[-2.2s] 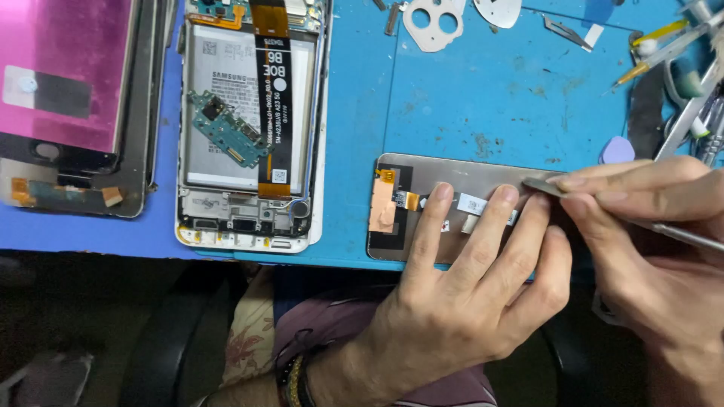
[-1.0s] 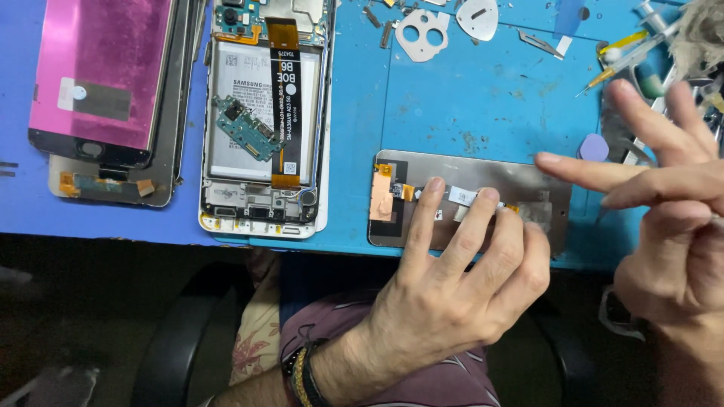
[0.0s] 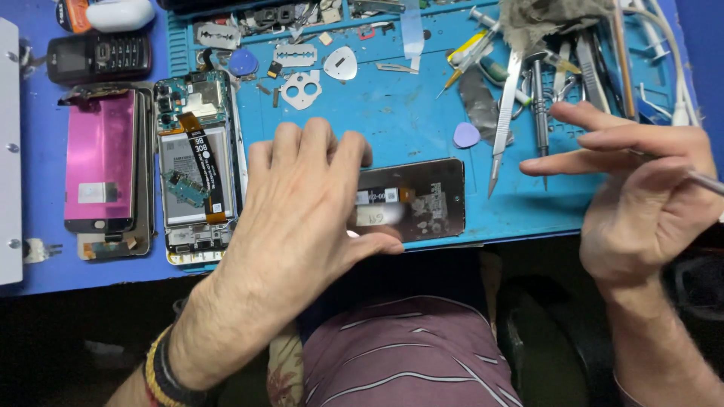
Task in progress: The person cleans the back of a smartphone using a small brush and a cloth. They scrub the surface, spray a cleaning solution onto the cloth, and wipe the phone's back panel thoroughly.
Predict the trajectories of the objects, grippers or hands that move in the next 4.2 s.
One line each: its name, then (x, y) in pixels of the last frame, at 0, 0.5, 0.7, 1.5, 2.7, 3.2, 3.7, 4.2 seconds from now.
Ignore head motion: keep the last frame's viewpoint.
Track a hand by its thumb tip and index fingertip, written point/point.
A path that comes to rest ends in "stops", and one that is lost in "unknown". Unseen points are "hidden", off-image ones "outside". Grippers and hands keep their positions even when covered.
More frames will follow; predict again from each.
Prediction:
phone display panel with black front and silver back: (390, 203) (388, 253) (403, 276) (400, 258) (362, 218) (357, 231) (353, 226) (357, 234)
double-ended metal spatula: (692, 176) (679, 348) (605, 286) (514, 152) (492, 163) (385, 148) stops
green and white toothbrush: (515, 90) (515, 90) (515, 90) (515, 90) (515, 90) (517, 83) (557, 12) (464, 158)
left hand: (401, 249)/(361, 163) (355, 307)/(362, 286) (429, 339)/(440, 346) (377, 183)/(392, 176) (362, 174)/(386, 154) (348, 163)/(376, 126) (346, 162)/(376, 130) (359, 175)/(380, 141)
right hand: (671, 168)/(609, 129) (585, 282)/(548, 297) (534, 273)/(481, 237) (459, 220)/(454, 202) (570, 223)/(551, 190) (508, 82)/(501, 53) (547, 22)/outside (458, 133)/(447, 137)

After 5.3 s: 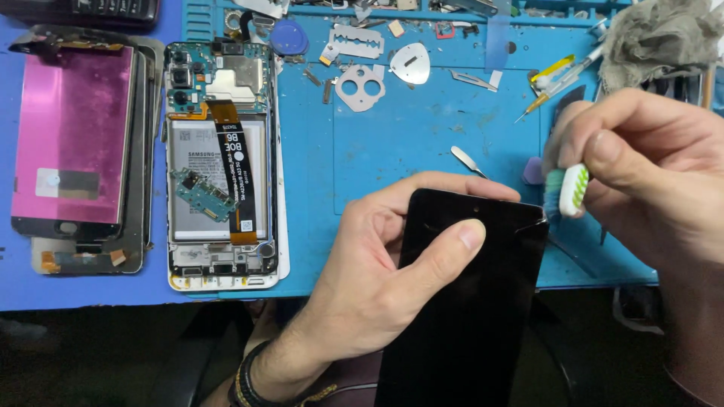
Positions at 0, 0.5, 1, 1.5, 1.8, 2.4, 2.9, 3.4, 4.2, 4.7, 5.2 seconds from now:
phone display panel with black front and silver back: (462, 317) (462, 329) (458, 324) (451, 320) (449, 321) (453, 326) (448, 326) (450, 324) (452, 314) (449, 308) (450, 304)
green and white toothbrush: (575, 175) (566, 223) (554, 190) (561, 224) (556, 210) (558, 202) (549, 227) (554, 200) (554, 229) (556, 238) (550, 243)
left hand: (475, 241)/(506, 205) (482, 252)/(512, 222) (476, 240)/(502, 214) (471, 236)/(495, 209) (471, 235)/(495, 211) (472, 239)/(496, 215) (469, 237)/(493, 214) (468, 233)/(493, 211) (455, 228)/(483, 201) (451, 228)/(482, 202) (455, 232)/(481, 207)
right hand: (595, 144)/(578, 151) (573, 195)/(562, 204) (566, 157)/(552, 163) (570, 195)/(554, 205) (566, 176)/(550, 185) (568, 168)/(552, 175) (556, 199)/(548, 212) (569, 170)/(551, 173) (562, 217)/(546, 210) (559, 217)/(542, 216) (548, 217)/(537, 231)

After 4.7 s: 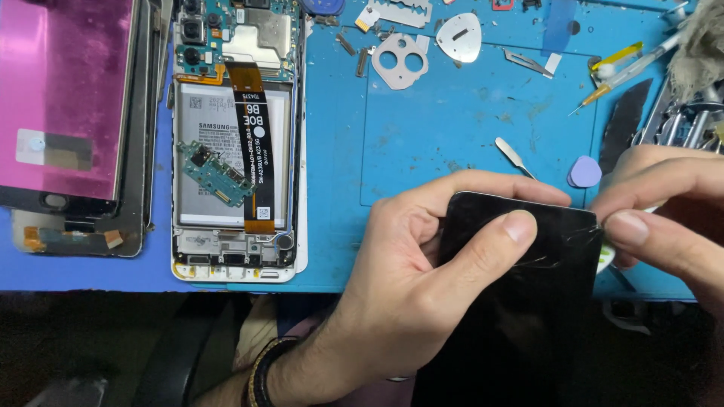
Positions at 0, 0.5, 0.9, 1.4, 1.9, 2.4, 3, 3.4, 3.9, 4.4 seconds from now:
phone display panel with black front and silver back: (509, 328) (511, 328) (510, 325) (510, 325) (511, 327) (505, 333) (493, 328) (476, 295) (484, 232) (467, 222)
green and white toothbrush: (611, 249) (605, 254) (607, 253) (606, 249) (642, 230) (653, 168) outside (694, 155) stops
left hand: (520, 237)/(557, 209) (524, 242)/(556, 214) (518, 233)/(550, 207) (519, 233)/(550, 211) (523, 239)/(553, 214) (524, 246)/(554, 221) (525, 239)/(556, 196) (473, 368)/(459, 271) (399, 376)/(415, 194) (535, 349)/(602, 245)
right hand: (617, 226)/(595, 222) (606, 226)/(589, 239) (606, 222)/(586, 235) (609, 223)/(590, 235) (682, 181)/(643, 200) (684, 133)/(669, 129) outside outside/(601, 335) (654, 327)/(646, 322) (611, 346)/(598, 325)

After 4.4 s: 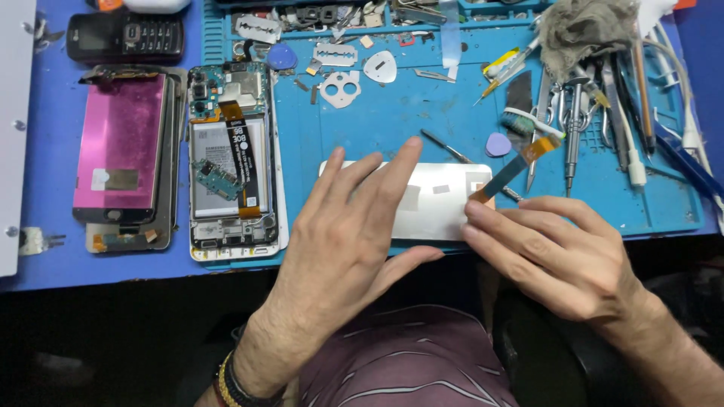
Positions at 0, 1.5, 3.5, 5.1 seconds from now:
phone display panel with black front and silver back: (407, 201) (427, 209) (402, 208) (402, 208)
gray cloth rag: (588, 34) outside (282, 282) (283, 303)
clear plastic bottle: hidden outside (510, 292) outside
left hand: (437, 254)/(412, 145) (444, 233)/(433, 193) (163, 373)/(166, 352) (186, 376)/(183, 344)
right hand: (491, 245)/(470, 225) outside (496, 279)/(448, 267) outside

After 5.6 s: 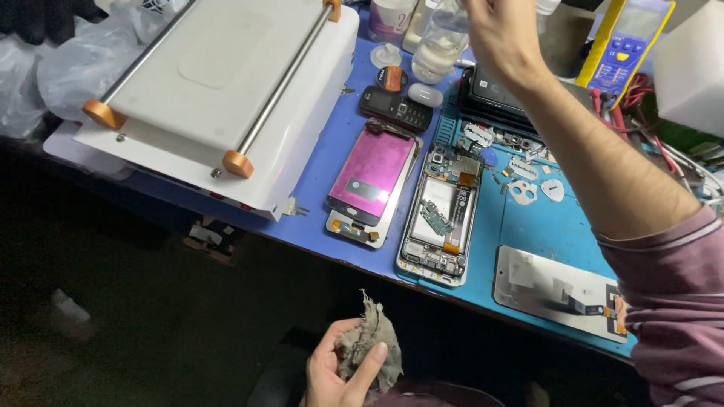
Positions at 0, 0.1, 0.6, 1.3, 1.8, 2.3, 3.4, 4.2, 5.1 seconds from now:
phone display panel with black front and silver back: (562, 294) (562, 294) (562, 294) (562, 294) (562, 294) (562, 294) (543, 285) (548, 282) (553, 286)
gray cloth rag: (371, 348) (378, 350) (458, 363) outside outside (688, 330) (574, 285) (575, 279) (564, 274)
left hand: (381, 353)/(373, 328) (391, 356)/(377, 326) (488, 371)/(490, 346) (594, 382)/(587, 368) (584, 377)/(584, 406) (575, 323)/(588, 316) (573, 294)/(572, 291) (571, 302)/(578, 290) (570, 318)/(582, 302)
right hand: outside/(470, 16) outside/(466, 16) (537, 347)/(508, 260) outside outside (670, 323)/(658, 319) (590, 308)/(569, 286) (593, 297)/(572, 280) (584, 295)/(561, 274)

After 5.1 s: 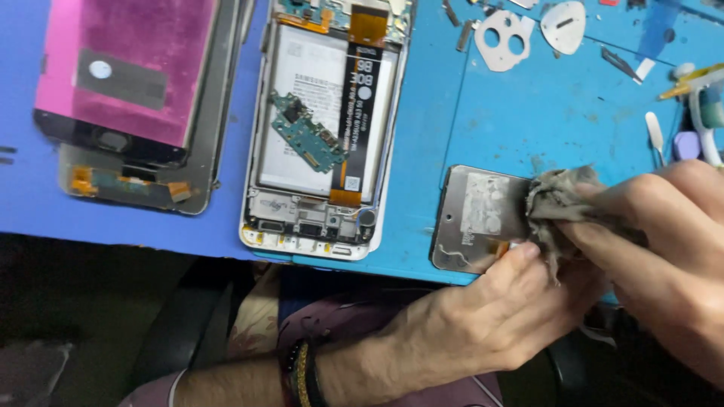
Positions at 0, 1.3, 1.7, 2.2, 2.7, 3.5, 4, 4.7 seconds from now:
phone display panel with black front and silver back: (537, 230) (518, 228) (517, 226) (516, 225) (528, 220) (537, 220) (536, 222) (569, 276)
gray cloth rag: (566, 213) (472, 203) (477, 194) (468, 205) (458, 252) (466, 246) (473, 236) outside
left hand: (554, 292)/(586, 267) (535, 302)/(574, 282) (537, 304)/(576, 281) (531, 304)/(568, 286) (527, 290)/(562, 275) (531, 304)/(556, 284) (536, 301)/(567, 274) outside
right hand: (593, 255)/(561, 216) (510, 255)/(474, 205) (529, 253)/(486, 197) (525, 256)/(474, 211) (516, 307)/(476, 282) (526, 325)/(482, 278) (525, 309)/(481, 261) outside/(620, 394)

